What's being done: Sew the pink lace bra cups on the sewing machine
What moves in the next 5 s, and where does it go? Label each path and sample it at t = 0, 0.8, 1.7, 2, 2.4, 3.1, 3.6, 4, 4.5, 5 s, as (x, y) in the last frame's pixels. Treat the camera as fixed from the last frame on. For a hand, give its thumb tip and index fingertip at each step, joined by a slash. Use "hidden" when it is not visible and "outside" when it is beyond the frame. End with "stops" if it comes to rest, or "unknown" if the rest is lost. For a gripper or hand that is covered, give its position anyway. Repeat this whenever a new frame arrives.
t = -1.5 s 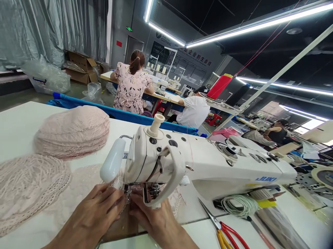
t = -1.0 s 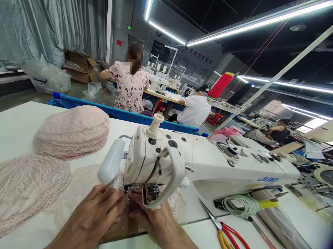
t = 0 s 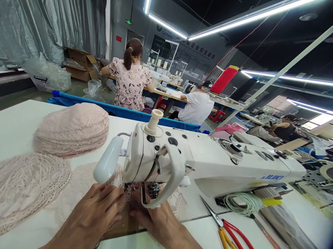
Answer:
pink lace bra cup with mesh lining: (94, 189) (94, 187) (93, 189) (93, 190) (93, 189) (93, 188) (93, 190) (93, 187) (94, 186) (92, 178)
left hand: (122, 202)/(125, 200) (124, 206)/(126, 200) (125, 205)/(124, 204) (124, 208)/(124, 205) (125, 205)/(123, 208) (126, 210)/(123, 207) (126, 208)/(125, 203) (125, 207)/(125, 204) (120, 204)/(125, 204) (126, 197)/(125, 186)
right hand: (133, 207)/(132, 193) (135, 206)/(134, 197) (134, 208)/(130, 198) (132, 210)/(130, 196) (128, 214)/(128, 198) (129, 212)/(130, 197) (128, 214)/(132, 195) (122, 229)/(125, 199) (121, 222)/(126, 197) (148, 199)/(157, 204)

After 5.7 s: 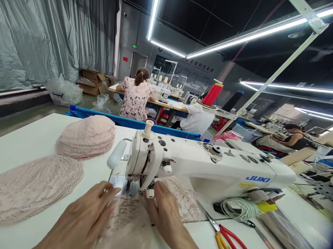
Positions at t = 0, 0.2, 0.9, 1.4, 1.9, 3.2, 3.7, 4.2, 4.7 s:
pink lace bra cup with mesh lining: (126, 220) (116, 221) (130, 215) (132, 209) (132, 209) (133, 209) (132, 201) (130, 201) (129, 199)
left hand: (112, 202)/(123, 191) (114, 203)/(120, 208) (119, 199)/(124, 202) (119, 202)/(127, 209) (119, 206)/(123, 216) (122, 208)/(127, 211) (125, 203)/(130, 199) (123, 196)/(130, 195) (124, 201)/(127, 200)
right hand: (146, 195)/(143, 195) (125, 218)/(127, 220) (124, 219)/(133, 198) (127, 226)/(129, 226) (125, 231)/(134, 240) (114, 244)/(132, 240) (117, 233)/(133, 191) (116, 234)/(132, 187) (129, 219)/(131, 212)

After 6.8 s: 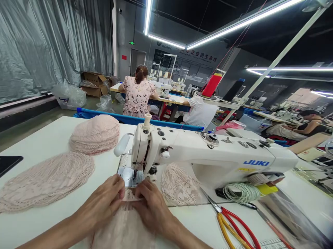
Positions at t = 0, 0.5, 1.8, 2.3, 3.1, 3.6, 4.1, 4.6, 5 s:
pink lace bra cup with mesh lining: (126, 221) (130, 216) (131, 190) (132, 184) (131, 182) (132, 173) (131, 174) (130, 173) (133, 168)
left hand: (117, 199)/(119, 202) (126, 198)/(126, 200) (131, 183)/(130, 190) (124, 202)/(133, 204) (126, 197)/(135, 197) (128, 182)/(134, 185) (121, 194)/(130, 190) (120, 185)/(129, 181) (127, 170)/(133, 176)
right hand: (133, 203)/(137, 198) (138, 195)/(137, 191) (133, 204)/(137, 190) (142, 199)/(137, 200) (130, 210)/(137, 192) (131, 198)/(138, 175) (129, 208)/(138, 188) (133, 202)/(138, 182) (134, 194)/(139, 174)

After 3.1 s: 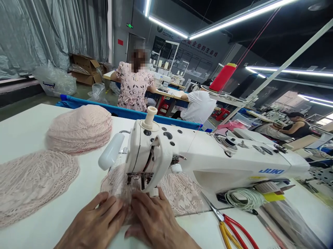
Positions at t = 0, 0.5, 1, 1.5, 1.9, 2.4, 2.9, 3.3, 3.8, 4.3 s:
pink lace bra cup with mesh lining: (124, 190) (125, 178) (124, 179) (123, 177) (127, 173) (115, 179) (67, 232) outside outside outside
left hand: (117, 211)/(128, 208) (120, 189)/(127, 192) (111, 206)/(122, 197) (110, 192)/(121, 185) (119, 175)/(127, 181) (113, 194)/(121, 191) outside (105, 206)/(119, 194) (107, 195)/(117, 187) (108, 193)/(118, 185)
right hand: (121, 231)/(131, 204) (124, 211)/(133, 182) (120, 230)/(132, 197) (125, 217)/(132, 190) (128, 206)/(134, 181) (124, 207)/(132, 186) (122, 242)/(115, 240) (125, 238)/(119, 237) (124, 234)/(119, 234) (124, 235)/(120, 233)

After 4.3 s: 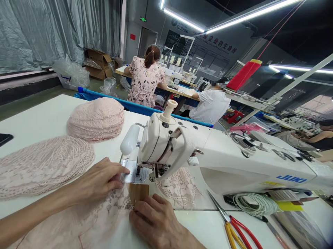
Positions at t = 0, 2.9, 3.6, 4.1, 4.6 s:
pink lace bra cup with mesh lining: (86, 221) (108, 165) (110, 162) outside hidden
left hand: (120, 180)/(129, 174) (131, 175)/(137, 179) (110, 182)/(121, 174) unknown
right hand: (136, 217)/(131, 215) (134, 217)/(139, 185) (106, 224)/(122, 190) outside unknown

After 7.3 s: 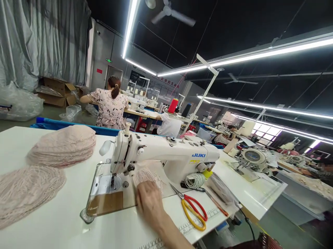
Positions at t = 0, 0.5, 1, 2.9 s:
pink lace bra cup piece: (147, 180) hidden outside hidden

